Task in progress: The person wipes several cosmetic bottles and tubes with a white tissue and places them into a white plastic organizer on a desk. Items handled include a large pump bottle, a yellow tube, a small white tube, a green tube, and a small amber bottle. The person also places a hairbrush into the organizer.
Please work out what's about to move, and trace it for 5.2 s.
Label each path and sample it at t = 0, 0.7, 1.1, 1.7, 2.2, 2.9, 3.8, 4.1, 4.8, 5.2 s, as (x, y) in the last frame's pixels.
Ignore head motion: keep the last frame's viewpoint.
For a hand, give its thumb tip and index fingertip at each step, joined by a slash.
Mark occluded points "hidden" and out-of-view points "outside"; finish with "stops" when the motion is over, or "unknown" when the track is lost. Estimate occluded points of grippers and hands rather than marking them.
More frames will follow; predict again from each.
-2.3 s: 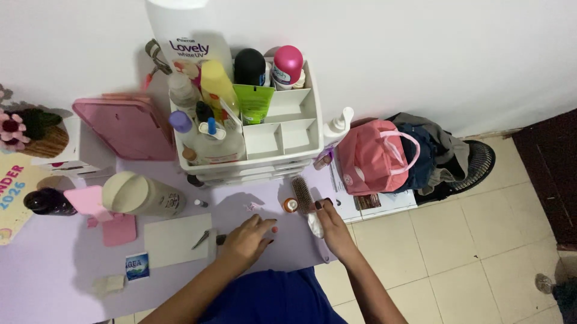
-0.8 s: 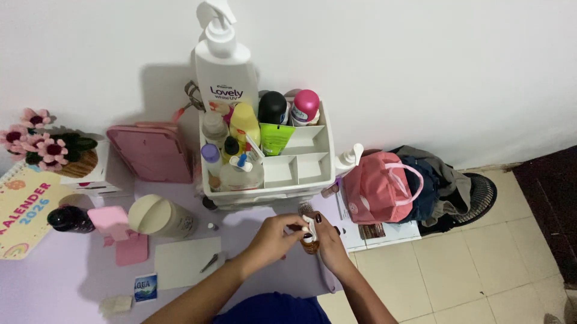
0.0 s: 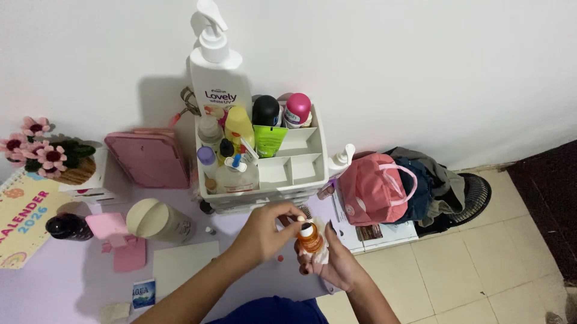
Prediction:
amber dropper bottle: (309, 238) (318, 237) (322, 237) (337, 231) (339, 229) (335, 231) hidden hidden hidden hidden
crumpled white tissue: (320, 255) (327, 253) (330, 254) (342, 253) (344, 253) (340, 254) (338, 227) (327, 239) (345, 238) (363, 236)
left hand: (303, 223)/(304, 221) (270, 129)/(284, 129) (264, 120)/(277, 118) (270, 133)/(271, 116) (261, 116)/(269, 117) (334, 167)/(330, 150) (334, 221)/(340, 205) (314, 147)/(324, 134) (301, 145)/(315, 138) (308, 138)/(321, 127)
right hand: (326, 225)/(299, 244) (331, 227)/(304, 240) (337, 227)/(313, 244) (352, 219)/(325, 237) (355, 218)/(326, 231) (353, 219)/(322, 235) (337, 220)/(316, 225) (330, 225)/(310, 240) (349, 227)/(331, 239) (386, 230)/(350, 237)

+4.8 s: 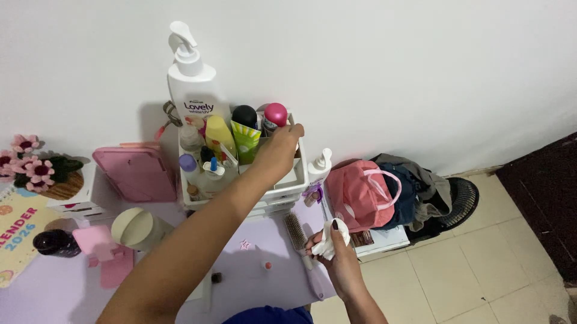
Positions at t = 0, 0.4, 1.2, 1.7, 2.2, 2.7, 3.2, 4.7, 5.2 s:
crumpled white tissue: (331, 238) (348, 235) (333, 249) (333, 252) (314, 241) (283, 233) (304, 245) (292, 274) (308, 264)
small white dropper bottle: hidden (318, 251) (321, 254) (324, 258) (294, 256) (273, 228) (281, 247) (278, 246) hidden
left hand: (284, 149)/(297, 143) (290, 143)/(302, 132) (272, 263)/(273, 252) (270, 266)/(274, 254) (302, 267)/(295, 246) (281, 240)/(275, 226) (275, 253)/(275, 233) (281, 254)/(282, 235) (275, 145)/(289, 143)
right hand: (334, 228)/(318, 240) (369, 227)/(336, 237) (324, 257)/(330, 250) (327, 256)/(331, 251) (300, 243)/(307, 247) (282, 236)/(278, 218) (291, 243)/(283, 243) (288, 242)/(284, 263) (306, 243)/(295, 260)

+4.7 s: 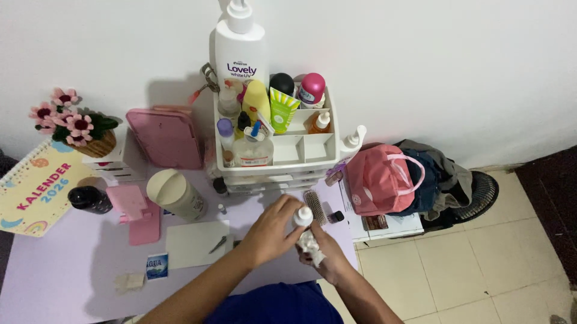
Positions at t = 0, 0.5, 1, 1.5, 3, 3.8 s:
crumpled white tissue: (311, 248) (326, 240) (339, 239) (338, 236) (359, 231) (350, 215)
small white dropper bottle: (301, 219) hidden hidden hidden (305, 117) (305, 117)
left hand: (303, 227)/(306, 208) (307, 117)/(321, 117) (298, 111)/(312, 111) (307, 118)/(318, 120) (313, 143)/(315, 145) (281, 262)/(280, 252)
right hand: (309, 216)/(304, 236) (326, 219)/(314, 235) (340, 217)/(327, 232) (339, 214)/(325, 231) (358, 222)/(352, 221) (342, 217)/(350, 207)

